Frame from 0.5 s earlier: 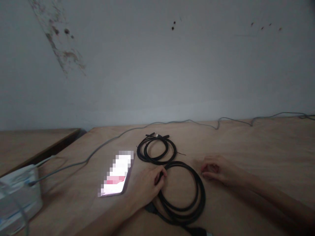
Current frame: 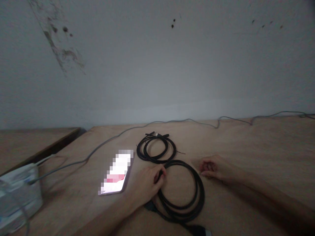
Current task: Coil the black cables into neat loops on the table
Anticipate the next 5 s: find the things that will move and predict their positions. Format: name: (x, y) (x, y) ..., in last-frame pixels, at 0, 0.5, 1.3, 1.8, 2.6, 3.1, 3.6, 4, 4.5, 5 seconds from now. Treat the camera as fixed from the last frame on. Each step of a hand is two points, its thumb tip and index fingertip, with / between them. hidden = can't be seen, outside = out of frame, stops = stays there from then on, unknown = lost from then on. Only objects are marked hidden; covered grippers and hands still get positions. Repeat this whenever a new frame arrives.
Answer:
coiled black cable: (180, 192) (180, 192) (180, 191) (181, 191) (183, 188) (185, 173) (180, 176) (182, 166) (191, 150) (198, 143)
thin black twist tie: (201, 172) (201, 172) (207, 176) (212, 176) stops
left hand: (162, 176)/(165, 177) (162, 176)/(165, 177) (161, 176)/(165, 177) (162, 174)/(164, 175) (161, 165)/(160, 163) (154, 161)/(152, 150) (156, 162)/(155, 152) (151, 159)/(149, 146) (150, 159)/(146, 144) (162, 172)/(163, 160)
right hand: (201, 173)/(202, 174) (202, 174)/(203, 174) (209, 170)/(204, 172) (211, 166)/(203, 167) (195, 169)/(188, 163) (199, 159)/(193, 158) (199, 163)/(190, 162) (210, 164)/(201, 159) (204, 158)/(209, 163) (204, 154)/(201, 155)

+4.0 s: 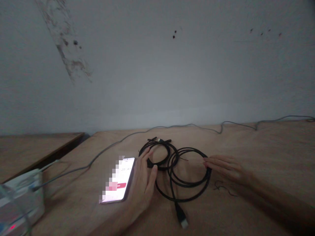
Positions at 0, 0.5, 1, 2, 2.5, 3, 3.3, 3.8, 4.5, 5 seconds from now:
coiled black cable: (186, 173) (194, 157) (202, 149) (199, 152) stops
coiled black cable: (163, 155) (163, 155) (163, 156) (165, 163) (166, 163) (168, 163) (171, 158) (176, 177) (188, 194) (195, 205)
thin black twist tie: (183, 159) (183, 159) (183, 159) (183, 159) (183, 159) (189, 164) (192, 168) (199, 175) hidden hidden
left hand: (154, 166)/(152, 153) (153, 165)/(149, 150) (165, 179)/(166, 167) (165, 180)/(168, 180) (162, 171)/(156, 165) (158, 170)/(157, 171) (159, 171)/(160, 158) (153, 169)/(156, 162) (156, 166)/(160, 167) (164, 173)/(164, 174)
right hand: (215, 172)/(205, 166) (209, 165)/(214, 171) (208, 161)/(205, 162) (203, 164)/(199, 164) (202, 171)/(188, 165) (183, 177)/(178, 176) (182, 176)/(179, 174) (196, 202)/(190, 199) (198, 175)/(194, 172) (205, 174)/(195, 163)

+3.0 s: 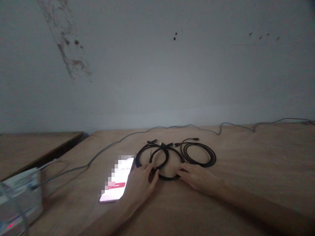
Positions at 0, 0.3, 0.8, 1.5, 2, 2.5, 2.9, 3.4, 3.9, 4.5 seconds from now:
coiled black cable: (167, 163) (171, 158) (175, 177) (186, 193) (194, 205) (192, 206) (193, 205) (192, 204) (190, 205) (192, 208)
thin black twist tie: (189, 165) (192, 168) (197, 173) hidden hidden (204, 176) (201, 172) (200, 172) (198, 173) (197, 173)
left hand: (157, 170)/(156, 171) (158, 171)/(160, 158) (153, 168)/(155, 161) (155, 165)/(159, 167) (163, 172)/(163, 174) (165, 174)/(165, 174) (175, 182)/(168, 176) (173, 181)/(171, 177) (171, 183)/(169, 175) (176, 181)/(168, 178)
right hand: (182, 177)/(177, 176) (181, 176)/(178, 174) (194, 202)/(189, 199) (197, 175)/(192, 172) (204, 174)/(194, 163) (206, 178)/(205, 179) (198, 171)/(199, 174) (198, 173)/(196, 172) (198, 170)/(195, 172) (199, 173)/(198, 173)

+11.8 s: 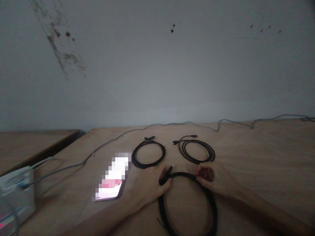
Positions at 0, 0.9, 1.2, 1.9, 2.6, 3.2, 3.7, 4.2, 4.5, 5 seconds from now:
coiled black cable: (188, 205) (187, 205) (188, 204) (188, 204) (186, 200) (186, 199) (187, 199) (187, 200) (186, 199) (187, 194)
thin black twist tie: (196, 176) (196, 174) (194, 173) (191, 171) (193, 167) (191, 167) (193, 166) (197, 168) (199, 169) (207, 159)
left hand: (170, 180)/(166, 178) (170, 180)/(166, 178) (170, 180)/(166, 178) (170, 180)/(166, 178) (167, 177)/(164, 177) (168, 176)/(165, 175) (168, 176)/(164, 176) (168, 177)/(165, 176) (168, 176)/(165, 177) (167, 174)/(165, 174)
right hand: (196, 177)/(197, 179) (201, 174)/(196, 178) (202, 179)/(193, 175) (197, 178)/(196, 176) (198, 175)/(202, 175) (197, 176)/(192, 174) (199, 175)/(194, 174) unknown

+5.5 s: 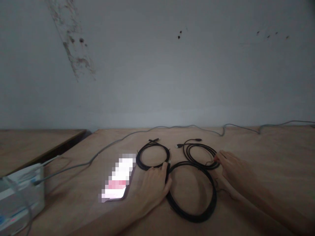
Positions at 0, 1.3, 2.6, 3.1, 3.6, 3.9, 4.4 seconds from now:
coiled black cable: (190, 191) (179, 190) (175, 192) (180, 194) (178, 192) (179, 198) (180, 199)
thin black twist tie: (212, 163) hidden (230, 179) (230, 179) hidden hidden hidden
left hand: (169, 175)/(167, 169) (159, 179)/(158, 166) (165, 177)/(165, 180) (162, 174)/(158, 185) (166, 179)/(168, 175) (163, 178)/(166, 174) (163, 180)/(169, 177)
right hand: (225, 165)/(217, 163) (205, 192)/(195, 188) (202, 214)/(193, 194) (205, 192)/(198, 192) (203, 183)/(196, 184) (201, 181)/(198, 183) (203, 183)/(199, 184)

